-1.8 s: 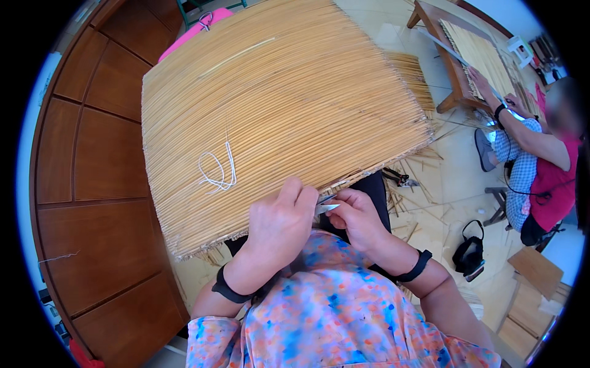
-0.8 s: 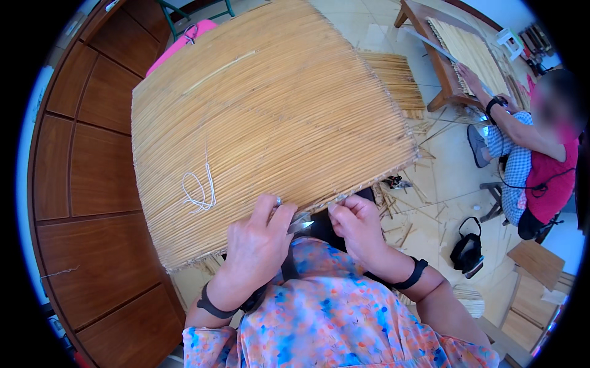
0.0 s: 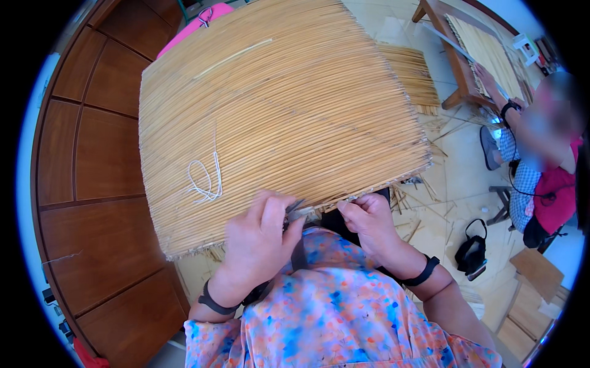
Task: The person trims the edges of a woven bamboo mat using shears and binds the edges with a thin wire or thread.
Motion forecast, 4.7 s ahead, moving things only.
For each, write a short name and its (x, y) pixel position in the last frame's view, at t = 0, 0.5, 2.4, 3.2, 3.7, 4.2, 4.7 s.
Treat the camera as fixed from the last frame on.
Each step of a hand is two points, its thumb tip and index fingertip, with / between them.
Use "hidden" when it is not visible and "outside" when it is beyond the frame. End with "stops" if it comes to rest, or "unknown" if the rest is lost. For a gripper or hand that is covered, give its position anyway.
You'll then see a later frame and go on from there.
small metal thread snips: (293, 212) (240, 250) (276, 236) stops
large woven bamboo mat: (277, 124) (254, 132) (237, 135) stops
left hand: (297, 220)/(288, 200) (241, 238)/(237, 225) (275, 246)/(281, 235) (276, 246)/(281, 236) (273, 243)/(277, 233) stops
right hand: (337, 201)/(342, 218) (348, 201)/(354, 215) (294, 233)/(293, 231) (292, 235)/(292, 236) (290, 238)/(290, 238) (296, 242)/(298, 242) (292, 230)/(292, 226)

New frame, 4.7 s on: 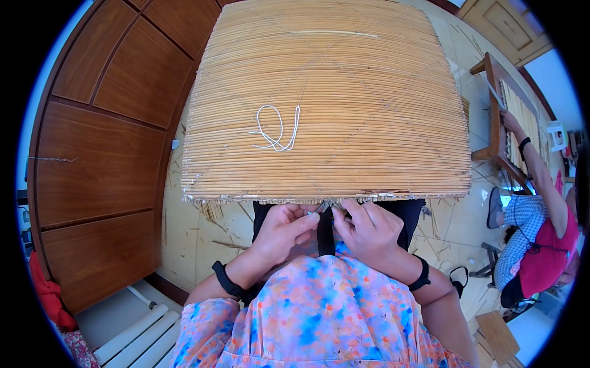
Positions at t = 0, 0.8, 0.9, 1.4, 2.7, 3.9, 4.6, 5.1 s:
small metal thread snips: (319, 209) (316, 210) (316, 211) (314, 211) (313, 229) (268, 222) (281, 222) (291, 245)
left hand: (316, 215)/(320, 209) (313, 216)/(319, 208) (313, 216)/(319, 209) (311, 218)/(317, 211) (310, 239)/(313, 228) (272, 215)/(272, 209) (275, 209)/(278, 200) (297, 234)/(295, 233)
right hand: (341, 210)/(346, 205) (333, 212)/(336, 210) (334, 212)/(337, 209) (335, 215)/(340, 216) (331, 201)/(335, 198) (339, 202)/(340, 197) (341, 207)/(339, 203) (339, 209)/(337, 205)

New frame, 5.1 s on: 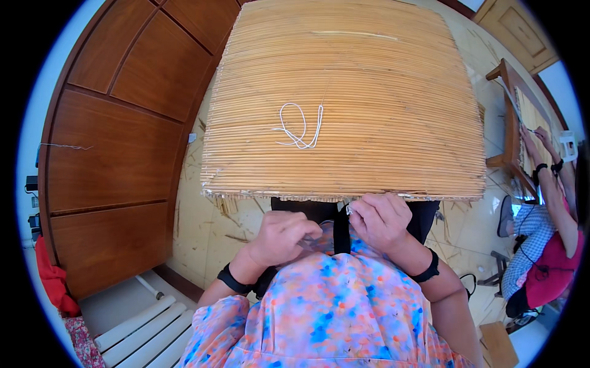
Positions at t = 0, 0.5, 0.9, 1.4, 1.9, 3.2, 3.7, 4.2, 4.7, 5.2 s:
small metal thread snips: (309, 242) (312, 227) (313, 231) (306, 223) (311, 225) (358, 236) (352, 215) (363, 222) (364, 221) (340, 183)
large woven bamboo mat: (346, 101) (349, 101) (353, 100) (360, 101) (363, 102) (367, 102) (371, 101) (377, 104) (374, 104) (369, 102)
left hand: (315, 231)/(313, 231) (316, 227)/(317, 222) (319, 228)/(322, 221) (316, 215)/(320, 203) (312, 217)/(323, 202) (353, 233)/(356, 222) (338, 215)/(353, 200) (349, 213)/(367, 196) (349, 215)/(367, 197) (332, 186)/(346, 171)
right hand: (358, 208)/(356, 204) (359, 228)/(362, 226) (343, 210)/(341, 218) (345, 214)/(343, 222) (369, 227)/(372, 225) (396, 210)/(400, 200) (399, 209)/(399, 197) (423, 202)/(426, 194) (408, 210)/(412, 198) (395, 208)/(401, 200)

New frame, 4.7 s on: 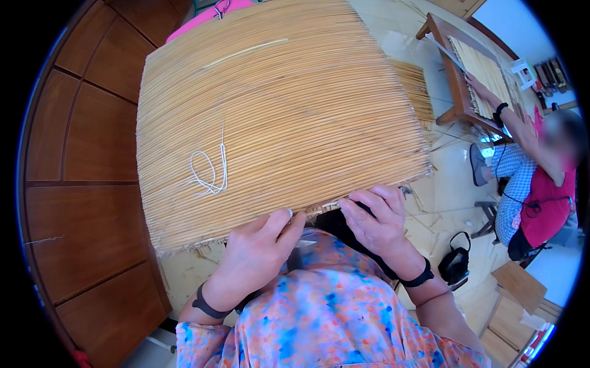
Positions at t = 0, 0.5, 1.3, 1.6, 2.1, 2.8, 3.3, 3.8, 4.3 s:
small metal thread snips: (302, 241) (264, 214) (294, 210) (311, 221) (309, 223) (306, 224) (277, 219) (268, 221) (267, 220)
left hand: (286, 239)/(298, 216) (259, 219)/(263, 202) (286, 218)/(282, 208) (287, 225)/(285, 222) (286, 222)/(284, 222) (286, 225)/(287, 222) (266, 229)/(271, 215) (263, 228)/(265, 214) (266, 224)/(263, 213)
right hand: (350, 212)/(346, 201) (335, 216)/(336, 208) (329, 223)/(324, 212) (332, 217)/(327, 207) (337, 208)/(333, 200) (356, 215)/(357, 211) (332, 200)/(327, 203) (330, 205)/(329, 203) (302, 214)/(303, 212)

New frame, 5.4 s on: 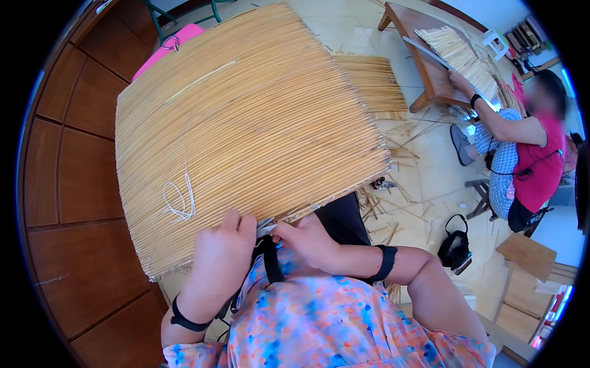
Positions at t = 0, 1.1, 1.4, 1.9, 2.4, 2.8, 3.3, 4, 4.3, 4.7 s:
small metal thread snips: (265, 227) (274, 238) (276, 238) (248, 249) (271, 250) (250, 250) (247, 250) (244, 250) stops
large woven bamboo mat: (240, 143) (230, 147) (226, 144) (217, 147) (207, 159) (207, 169) stops
left hand: (251, 235)/(246, 231) (262, 242)/(255, 225) (257, 237)/(255, 233) (256, 251)/(244, 238) (269, 255)/(283, 254) (252, 256)/(264, 253) (246, 256)/(260, 257) (244, 254)/(257, 255) stops
right hand: (270, 224)/(266, 224) (297, 237)/(296, 235) (285, 224)/(276, 213) (281, 222)/(273, 217) (278, 225)/(270, 222) (270, 231)/(264, 228) (270, 232)/(261, 230) stops

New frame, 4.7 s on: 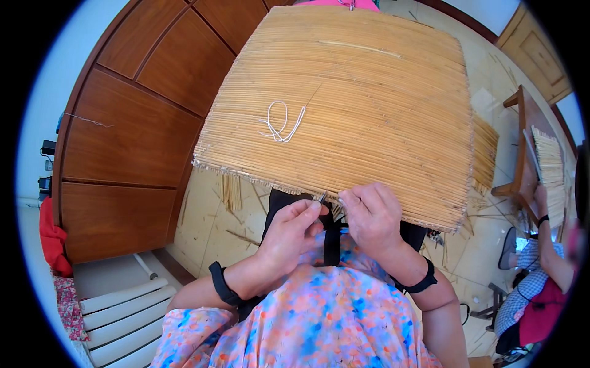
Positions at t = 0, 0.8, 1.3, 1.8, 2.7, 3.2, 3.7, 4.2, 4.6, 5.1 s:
small metal thread snips: (321, 199) (322, 201) (322, 200) (323, 198) (320, 200) (306, 215) (289, 212) (316, 217) (294, 207) (322, 196)
large woven bamboo mat: (342, 113) (339, 112) (339, 113) (338, 112) (337, 114) (334, 117) (338, 112) (346, 114) (352, 113) (364, 115)
left hand: (318, 203)/(326, 211) (318, 204)/(328, 211) (320, 203)/(324, 212) (318, 203)/(325, 212) (318, 203)/(329, 211) (312, 223)/(314, 225) (289, 211)/(294, 197) (314, 219)/(312, 195) (288, 217)/(288, 200) (307, 197)/(313, 183)
right hand: (349, 202)/(346, 194) (352, 205)/(347, 194) (352, 205)/(348, 194) (353, 202)/(353, 194) (339, 204)/(338, 191) (342, 198)/(342, 194) (357, 201)/(356, 196) (377, 224)/(377, 218) (364, 236)/(365, 235) (367, 246)/(371, 237)

